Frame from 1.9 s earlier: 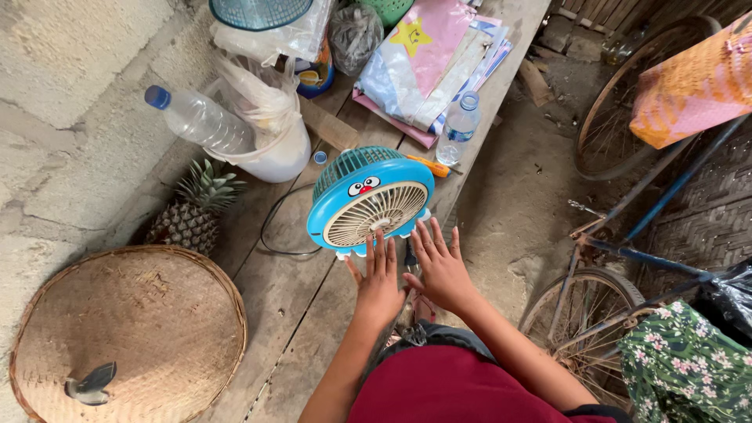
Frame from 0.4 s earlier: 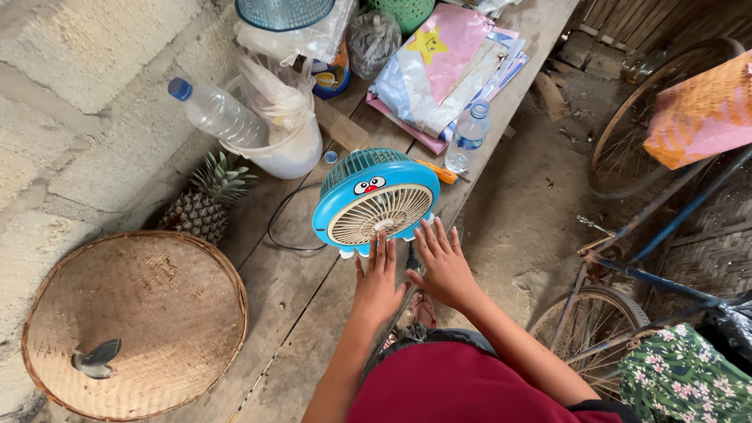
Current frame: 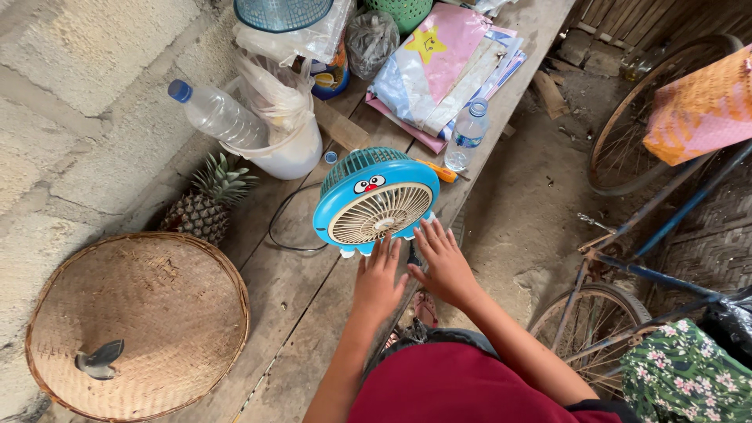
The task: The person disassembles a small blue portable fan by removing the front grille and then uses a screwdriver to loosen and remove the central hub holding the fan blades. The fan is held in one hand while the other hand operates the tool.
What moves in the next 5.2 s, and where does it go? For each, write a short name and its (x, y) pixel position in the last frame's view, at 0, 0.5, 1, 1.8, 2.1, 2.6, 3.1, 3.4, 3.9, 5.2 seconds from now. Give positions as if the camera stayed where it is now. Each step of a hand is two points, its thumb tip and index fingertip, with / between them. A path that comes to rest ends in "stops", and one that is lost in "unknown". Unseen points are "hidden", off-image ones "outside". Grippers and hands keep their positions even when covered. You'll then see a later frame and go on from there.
round cream fan grille: (381, 214) (381, 214) (381, 215) (375, 204) (380, 201) (388, 194) (388, 200) (389, 199) (387, 200) (383, 203)
small white hub cap: (384, 223) (384, 223) (384, 226) (380, 209) (385, 204) (393, 198) (394, 203) (396, 203) (395, 203) (390, 207)
left hand: (407, 276)/(397, 238) (380, 264)/(371, 247) (325, 244)/(308, 229) (324, 221)/(311, 212) (333, 221)/(320, 212) (344, 215)/(327, 203) (344, 221)/(329, 209) (348, 222)/(331, 208) (348, 221)/(329, 208) (344, 228)/(326, 212)
right hand: (411, 267)/(416, 227) (423, 244)/(430, 219) (436, 203)/(438, 185) (429, 188)/(425, 179) (423, 190)/(431, 169) (394, 213)/(397, 190) (393, 215)/(391, 195) (400, 215)/(390, 200) (394, 214)/(393, 197) (395, 222)/(385, 206)

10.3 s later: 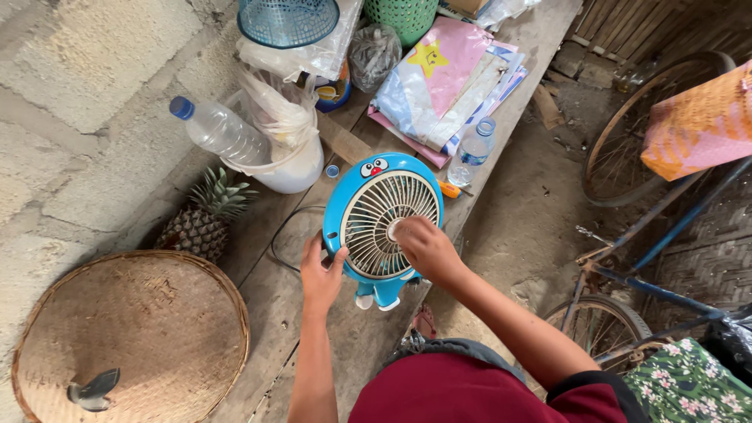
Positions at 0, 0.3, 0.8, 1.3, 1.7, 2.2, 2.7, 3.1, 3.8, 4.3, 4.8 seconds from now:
right hand: (400, 247)/(396, 237) (398, 242)/(395, 223) (394, 241)/(392, 224) (395, 241)/(391, 224) (392, 239)/(394, 219) (396, 244)/(398, 223) (396, 241)/(395, 221) (400, 245)/(399, 231) (397, 242)/(393, 225) (403, 245)/(393, 228) (402, 246)/(389, 235)

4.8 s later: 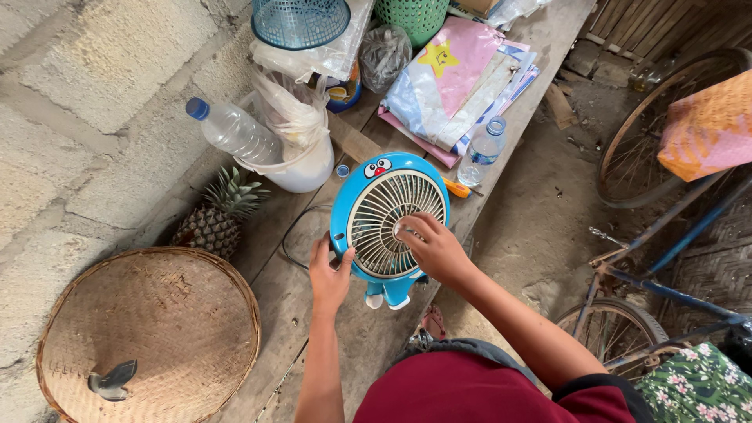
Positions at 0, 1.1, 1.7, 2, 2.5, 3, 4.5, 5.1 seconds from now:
small white hub cap: (404, 229) (456, 201) (449, 210) stops
right hand: (410, 245)/(396, 234) (460, 206)/(466, 197) (451, 220)/(450, 212) (454, 188)/(455, 182) (409, 216)/(409, 196) (393, 234)/(396, 207) (412, 225)/(406, 215) (413, 225)/(407, 211)

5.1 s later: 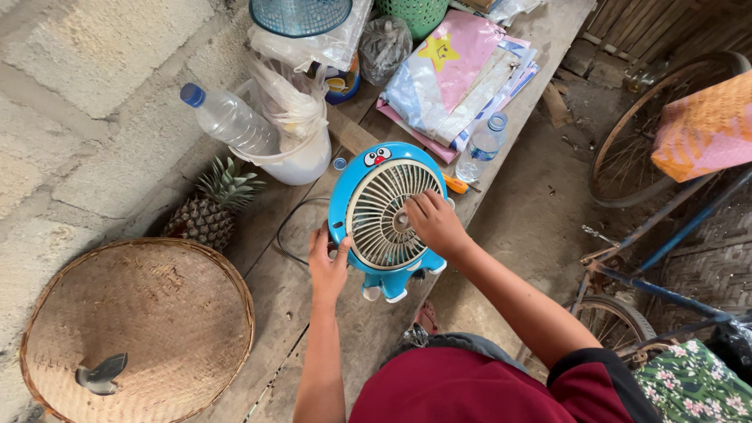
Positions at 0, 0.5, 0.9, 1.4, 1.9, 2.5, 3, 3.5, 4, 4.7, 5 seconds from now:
small blue cartoon fan: (388, 211) (387, 211) (390, 213) (386, 213) (383, 213) (369, 214) (359, 217) (359, 208) (364, 204) (367, 209) (370, 208)
round cream fan grille: (395, 215) (395, 214) (398, 215) (403, 218) (413, 208) (476, 190) (445, 161) (430, 145) (425, 140) (430, 140) (417, 136)
left hand: (349, 236)/(335, 218) (349, 236)/(334, 219) (350, 235)/(339, 220) (346, 238)/(333, 222) (341, 238)/(327, 222) (328, 245)/(318, 233) (314, 247)/(306, 236) (313, 236)/(309, 232) (319, 229)/(308, 216) (322, 236)/(311, 221) (325, 233)/(315, 217)
right hand: (411, 217)/(406, 203) (414, 219)/(405, 204) (416, 217)/(411, 205) (416, 210)/(416, 202) (434, 199)/(434, 192) (482, 184)/(478, 174) (462, 143)/(451, 145) (433, 131)/(426, 128) (449, 123)/(431, 126) (455, 146)/(456, 135) (441, 156)/(453, 144)

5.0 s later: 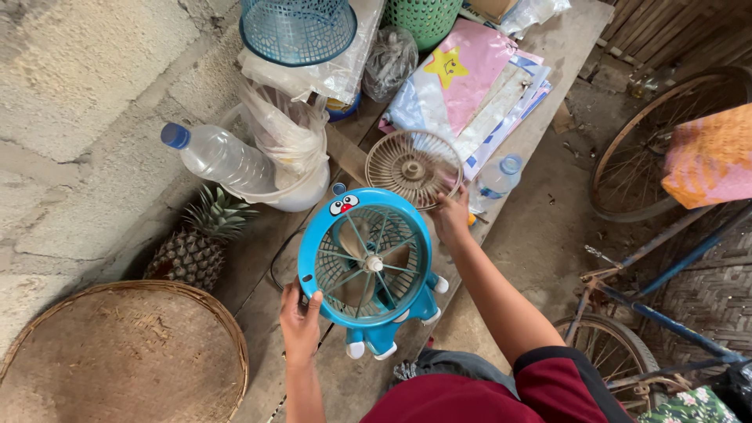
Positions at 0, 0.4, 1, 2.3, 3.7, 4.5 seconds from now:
small blue cartoon fan: (365, 262) (373, 262) (376, 256) (378, 270) (390, 285) (395, 289)
round cream fan grille: (414, 170) (410, 182) stops
orange-handled screwdriver: (471, 219) (471, 219) (456, 209) (496, 245) (449, 354) (455, 359)
left hand: (318, 292)/(307, 273) (326, 290)/(314, 269) (329, 284)/(320, 265) (331, 301)/(321, 283) (355, 320)/(329, 289) (361, 323)/(335, 291)
right hand: (439, 196)/(452, 182) (433, 208)/(448, 195) (457, 222)/(461, 213) (493, 235)/(501, 234) (446, 357)/(452, 338) (450, 359)/(457, 341)

